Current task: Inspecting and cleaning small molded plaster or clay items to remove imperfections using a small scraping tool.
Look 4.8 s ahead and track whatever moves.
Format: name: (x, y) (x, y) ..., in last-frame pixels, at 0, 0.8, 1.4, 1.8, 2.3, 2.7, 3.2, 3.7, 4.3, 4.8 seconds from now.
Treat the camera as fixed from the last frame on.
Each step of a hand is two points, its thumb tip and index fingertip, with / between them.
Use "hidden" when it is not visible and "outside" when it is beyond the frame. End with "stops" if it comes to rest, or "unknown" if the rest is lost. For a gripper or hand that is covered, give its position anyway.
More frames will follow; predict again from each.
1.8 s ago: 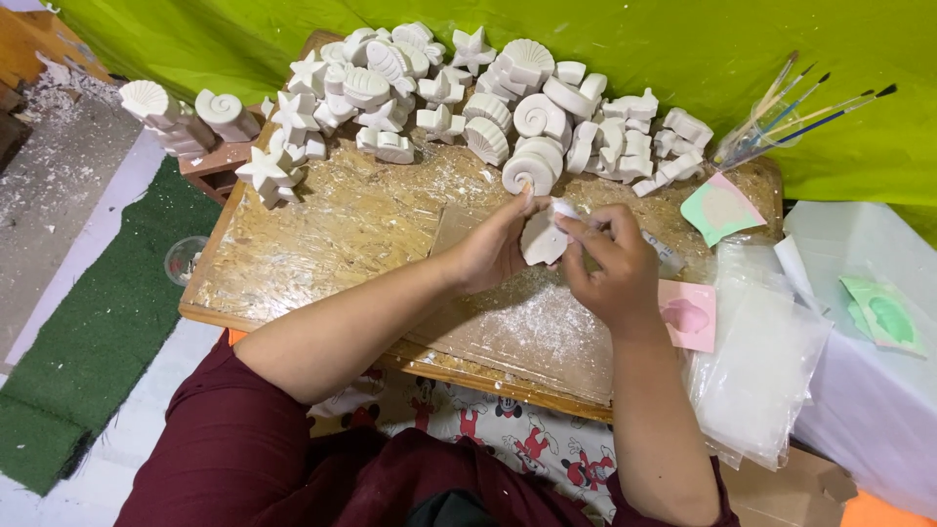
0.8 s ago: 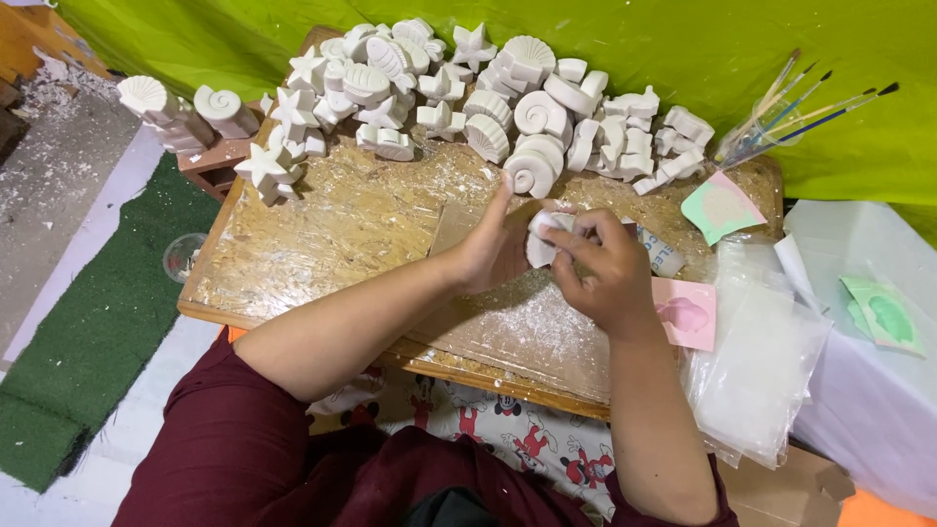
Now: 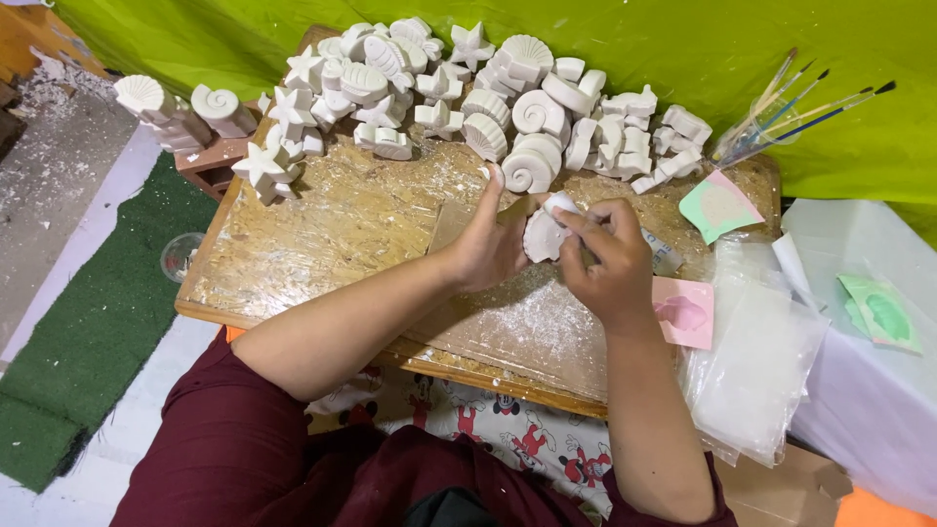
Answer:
white plaster scallop shell: (542, 237) (540, 234) (542, 221) (542, 206) (548, 206) (538, 199) (543, 209) (541, 204) (543, 213) (534, 213)
small folded sandpaper piece: (562, 209) (559, 209) (632, 197) (636, 195) (631, 195) (627, 195) (616, 199) (610, 201) (599, 203) (566, 211)
left hand: (493, 165)/(571, 200) (502, 169)/(568, 197) (525, 177)/(570, 189) (521, 189)/(547, 177) (533, 193)/(557, 169) (546, 219)/(550, 170) (537, 196)/(556, 175) (548, 241)/(553, 175) (550, 208)/(563, 178) (521, 182)/(553, 180)
right hand: (577, 231)/(556, 217) (572, 231)/(555, 219) (634, 219)/(619, 200) (636, 217)/(623, 198) (633, 220)/(618, 199) (630, 222)/(616, 200) (621, 224)/(606, 204) (618, 226)/(601, 205) (608, 229)/(590, 210) (580, 233)/(566, 219)

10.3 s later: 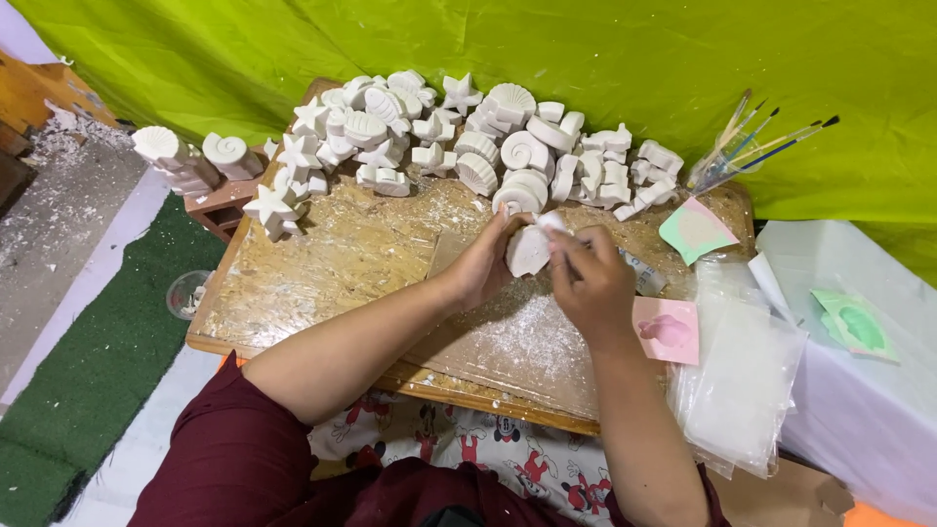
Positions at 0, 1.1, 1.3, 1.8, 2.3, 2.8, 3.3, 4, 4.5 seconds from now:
white plaster scallop shell: (527, 252) (531, 247) (529, 238) (525, 232) (522, 226) (517, 223) (517, 226) (524, 229) (534, 241)
small folded sandpaper piece: (553, 227) (568, 225) (522, 252) (509, 258) (510, 255) (533, 243) (541, 238) (519, 254) (520, 256)
left hand: (501, 209)/(539, 225) (496, 203)/(538, 220) (492, 201)/(538, 213) (477, 195)/(532, 206) (471, 198)/(525, 205) (471, 190)/(518, 198) (472, 189)/(525, 198) (483, 193)/(534, 204) (491, 203)/(546, 221)
right hand: (557, 245)/(549, 236) (568, 238)/(560, 225) (528, 262)/(519, 254) (522, 271)/(514, 265) (523, 268)/(514, 262) (543, 260)/(530, 252) (546, 254)/(536, 247) (532, 268)/(518, 262) (533, 264)/(520, 259)

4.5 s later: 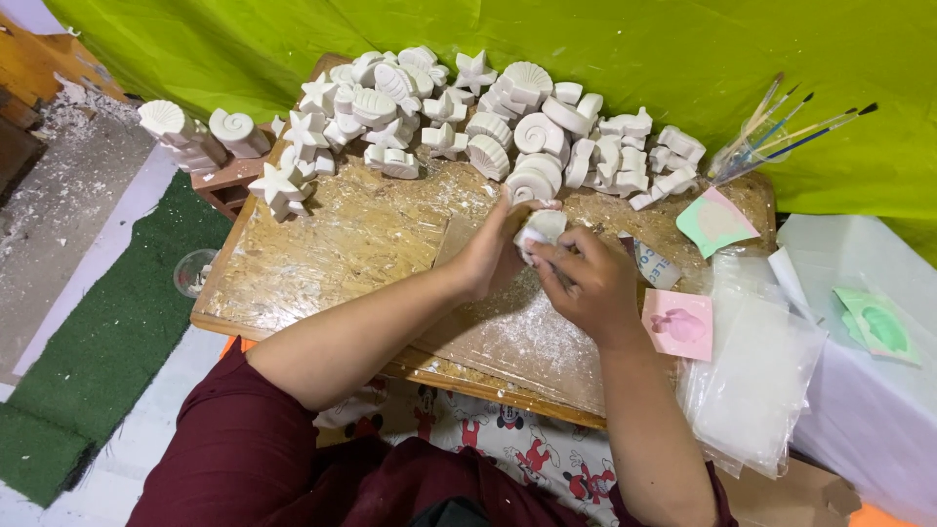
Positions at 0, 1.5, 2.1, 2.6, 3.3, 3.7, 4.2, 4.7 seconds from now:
white plaster scallop shell: (545, 230) (538, 244) (541, 238) (544, 240) (537, 236) (537, 230) (525, 233) (524, 230)
small folded sandpaper piece: (530, 244) (567, 222) (545, 234) (588, 213) (547, 228) (611, 210) (596, 212) (593, 213)
left hand: (502, 189)/(558, 209) (519, 197)/(555, 217) (503, 189)/(556, 210) (506, 190)/(558, 211) (507, 188)/(552, 203) (525, 193)/(554, 201) (544, 215)/(543, 207) (515, 186)/(538, 208)
right hand: (543, 254)/(530, 247) (571, 234)/(560, 226) (550, 248)/(543, 244) (588, 229)/(578, 220) (551, 246)/(546, 238) (610, 225)/(603, 218) (595, 227)/(590, 218) (594, 229)/(587, 219)

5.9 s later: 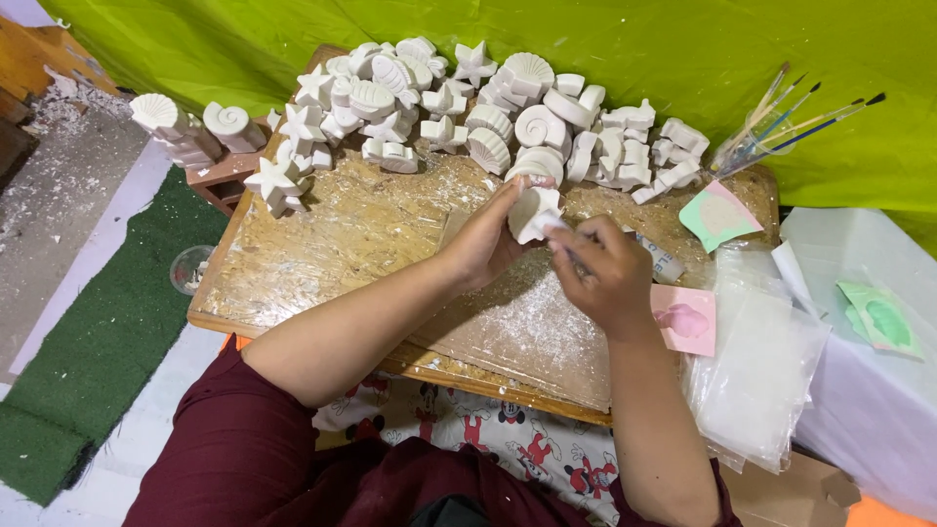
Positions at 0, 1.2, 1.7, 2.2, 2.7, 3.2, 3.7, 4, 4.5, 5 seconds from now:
white plaster scallop shell: (531, 214) (539, 203) (533, 197) (545, 212) (552, 226) (552, 223) (549, 228) (553, 227) (555, 247) (554, 234)
small folded sandpaper piece: (549, 225) (602, 211) (600, 213) (606, 218) (599, 219) (611, 224) (567, 241) (571, 238) (585, 231) (547, 252)
left hand: (522, 189)/(548, 189) (540, 207)/(549, 191) (519, 185)/(552, 203) (541, 211)/(555, 205) (547, 218)/(564, 215) (540, 202)/(566, 221) (535, 204)/(562, 230) (542, 212)/(561, 220) (553, 220)/(575, 236) (542, 209)/(573, 234)
right hand: (560, 242)/(551, 235) (603, 224)/(595, 211) (599, 226)/(591, 213) (609, 241)/(601, 228) (600, 238)/(594, 229) (607, 243)/(604, 235) (564, 261)/(559, 242) (566, 259)/(563, 237) (585, 253)/(583, 234) (557, 273)/(545, 258)

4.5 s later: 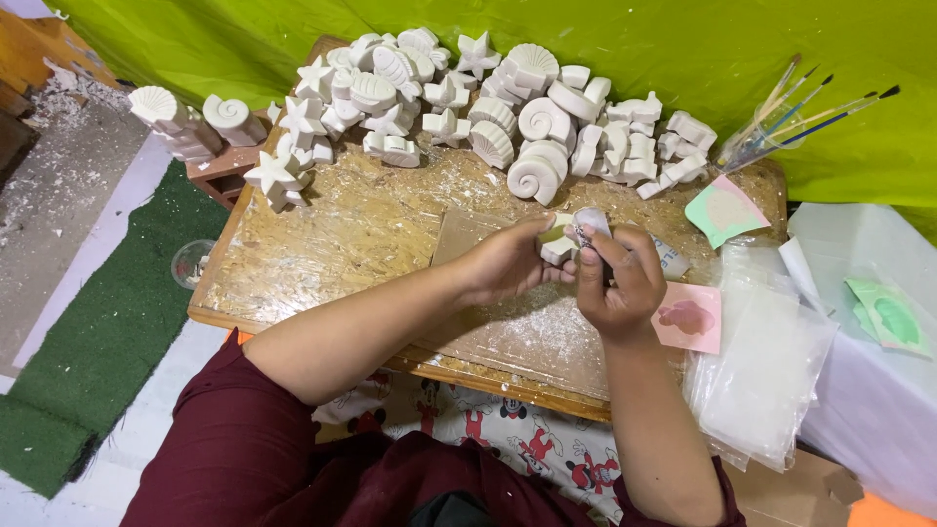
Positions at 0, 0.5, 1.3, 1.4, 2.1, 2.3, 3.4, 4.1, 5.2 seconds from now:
white plaster scallop shell: (559, 243) (558, 229) (558, 270) (561, 262) (538, 211) (539, 208) (555, 233) stops
small folded sandpaper piece: (590, 227) (551, 249) (568, 232) (580, 229) (572, 218) (562, 228) (596, 202) (593, 201) (606, 201)
left hand: (557, 216)/(580, 232) (546, 204)/(577, 230) (562, 199)/(594, 254) (553, 204)/(586, 248) (510, 174)/(554, 174) (511, 175)/(554, 173) (525, 193)/(568, 196) (510, 179)/(566, 192) (533, 194)/(563, 193)
right hand: (590, 250)/(588, 231) (562, 270)/(550, 255) (576, 253)/(565, 236) (590, 249)/(580, 232) (576, 237)/(572, 226) (569, 246)/(565, 236) (600, 218)/(592, 212) (598, 219)/(594, 211) (612, 213)/(602, 210)

